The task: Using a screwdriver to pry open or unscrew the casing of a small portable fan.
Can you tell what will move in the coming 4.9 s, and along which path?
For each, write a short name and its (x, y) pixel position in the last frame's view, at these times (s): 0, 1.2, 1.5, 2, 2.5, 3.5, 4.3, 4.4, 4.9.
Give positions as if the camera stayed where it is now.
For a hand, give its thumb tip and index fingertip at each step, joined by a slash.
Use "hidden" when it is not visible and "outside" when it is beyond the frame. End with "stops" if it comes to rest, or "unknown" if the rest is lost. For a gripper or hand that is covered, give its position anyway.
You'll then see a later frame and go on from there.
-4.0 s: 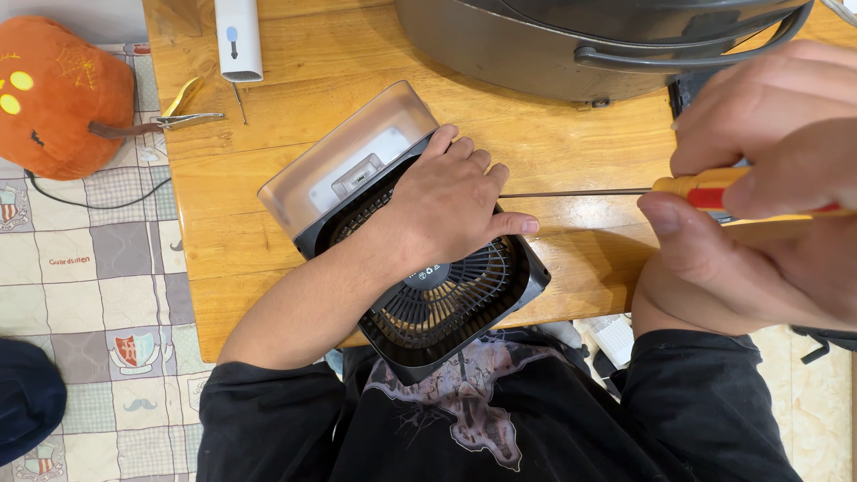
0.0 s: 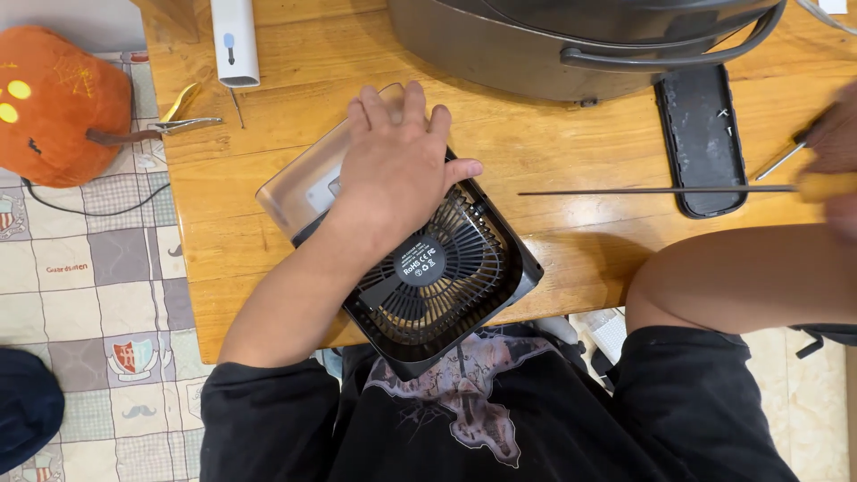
small black portable fan: (404, 244) (435, 283) (434, 283) stops
long screwdriver with yellow and red handle: (723, 190) (685, 222) (691, 224) (692, 229) (618, 224) (569, 225) (610, 234) (590, 225) (608, 223)
left hand: (481, 164)/(436, 107) (545, 264)/(507, 210) (542, 265)/(520, 215) (541, 262)/(522, 215) (541, 261)/(524, 214) (580, 244)/(550, 221) (580, 238)/(539, 223) stops
right hand: (770, 200)/(840, 181) (723, 247)/(734, 241) (739, 241)/(751, 245) (742, 245)/(763, 255) (602, 249)/(652, 249) (607, 252)/(574, 218) (601, 238)/(606, 261) (602, 224)/(626, 266) (574, 234)/(692, 262)

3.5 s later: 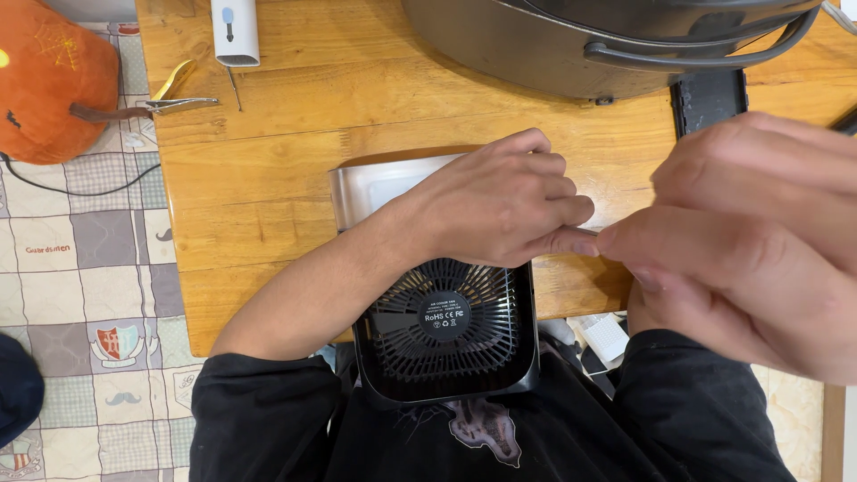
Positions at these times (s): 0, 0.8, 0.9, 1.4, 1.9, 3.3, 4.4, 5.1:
long screwdriver with yellow and red handle: (597, 234) (635, 244) (613, 233) (631, 232) (632, 226) (632, 233) stops
left hand: (595, 250)/(562, 224) (596, 244)/(551, 225) (595, 244)/(552, 226) (594, 240)/(544, 226) (595, 237)/(534, 226) (582, 235)/(540, 222) stops
right hand: (637, 265)/(602, 227) (626, 248)/(627, 272) (626, 233)/(648, 277) (596, 242)/(718, 277) (599, 236)/(705, 272) (614, 246)/(671, 275) (602, 240)/(701, 275) (591, 256)/(698, 276)

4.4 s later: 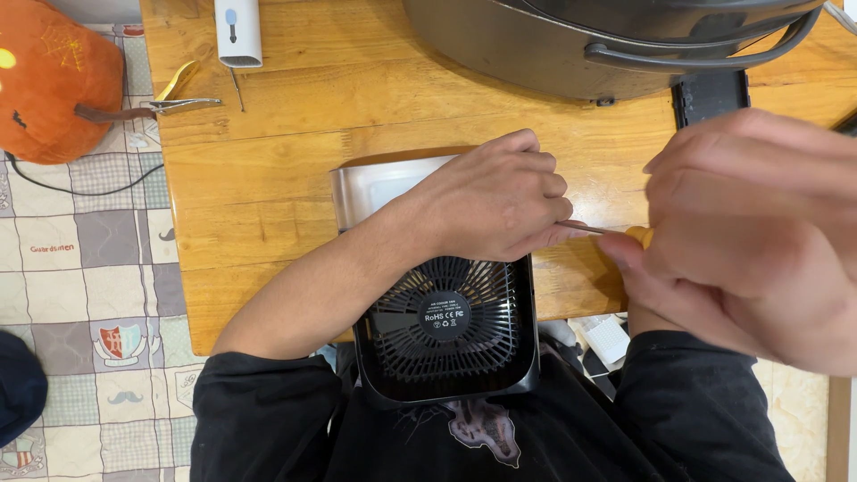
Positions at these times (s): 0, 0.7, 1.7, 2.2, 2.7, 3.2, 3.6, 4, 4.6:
long screwdriver with yellow and red handle: (635, 236) (633, 237) (636, 236) (632, 233) (634, 234) (635, 233) (640, 225) (654, 241) (641, 242)
left hand: (577, 236)/(538, 226) (577, 237)/(544, 224) (572, 235)/(541, 225) (576, 236)/(544, 224) (572, 236)/(542, 224) (580, 235)/(537, 226) (583, 240)/(536, 229) (589, 244)/(531, 229) (593, 245)/(536, 227)
right hand: (602, 243)/(700, 278) (591, 259)/(698, 279) (606, 249)/(674, 267) (614, 248)/(662, 271) (611, 248)/(676, 276) (594, 260)/(688, 273) (616, 251)/(683, 267) (630, 287)/(671, 251) (613, 269)/(679, 276)

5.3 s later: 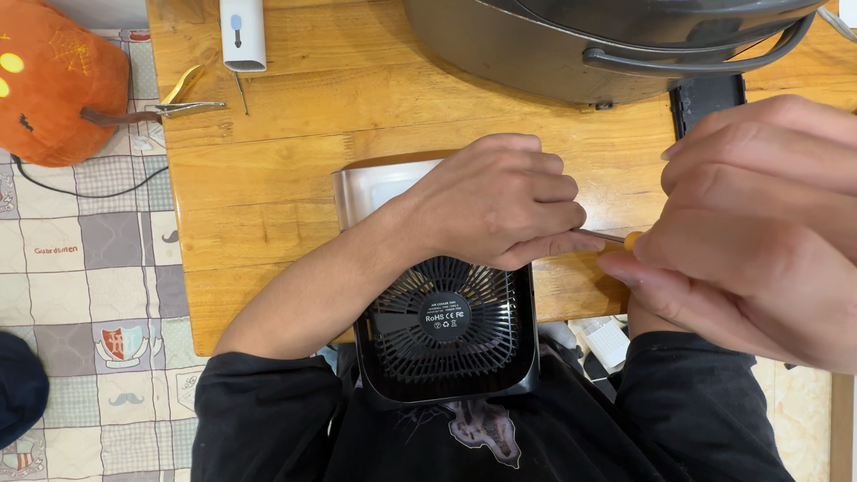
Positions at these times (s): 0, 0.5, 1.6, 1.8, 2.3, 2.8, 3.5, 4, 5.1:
left hand: (597, 246)/(558, 226) (601, 250)/(536, 225) (604, 244)/(552, 224) (600, 244)/(554, 221) (597, 253)/(558, 223) (595, 249)/(551, 220) (593, 241)/(554, 221) (596, 244)/(550, 221) (592, 240)/(557, 221)
right hand: (609, 265)/(667, 261) (608, 273)/(665, 263) (612, 261)/(642, 258) (616, 261)/(659, 262) (606, 278)/(620, 250) (624, 262)/(696, 275) (610, 251)/(666, 272) (615, 246)/(650, 265) (595, 258)/(676, 275)

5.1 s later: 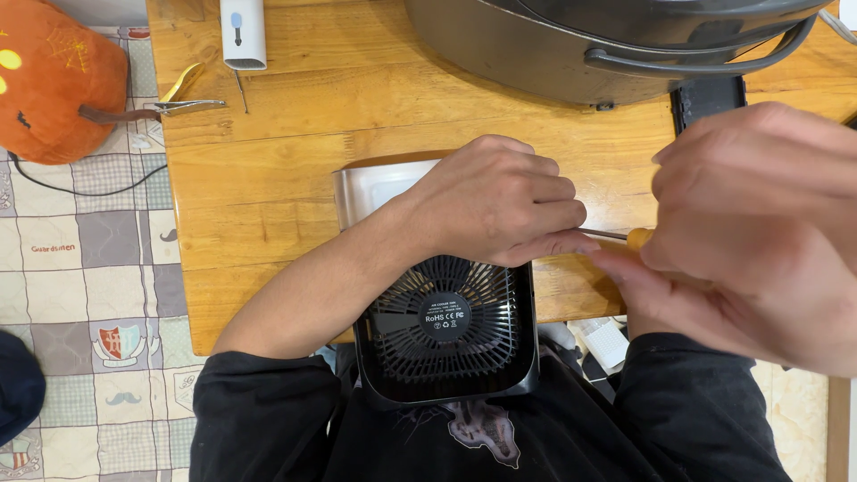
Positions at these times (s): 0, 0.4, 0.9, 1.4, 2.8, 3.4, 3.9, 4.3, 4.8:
long screwdriver with yellow and red handle: (637, 238) (637, 239) (638, 237) (637, 241) (635, 240) (637, 238) (649, 239) (676, 246) (711, 252)
left hand: (593, 241)/(558, 222) (595, 242)/(552, 223) (594, 241)/(556, 222) (592, 240)/(557, 223) (590, 238)/(557, 221) (594, 245)/(550, 223) (551, 282)/(548, 210) (548, 281)/(541, 210) (549, 280)/(541, 209)
right hand: (596, 259)/(677, 277) (600, 259)/(688, 278) (596, 255)/(678, 273) (588, 263)/(690, 274) (588, 258)/(687, 275) (612, 243)/(666, 270) (630, 263)/(697, 280) (667, 277)/(762, 279) (707, 277)/(832, 258)

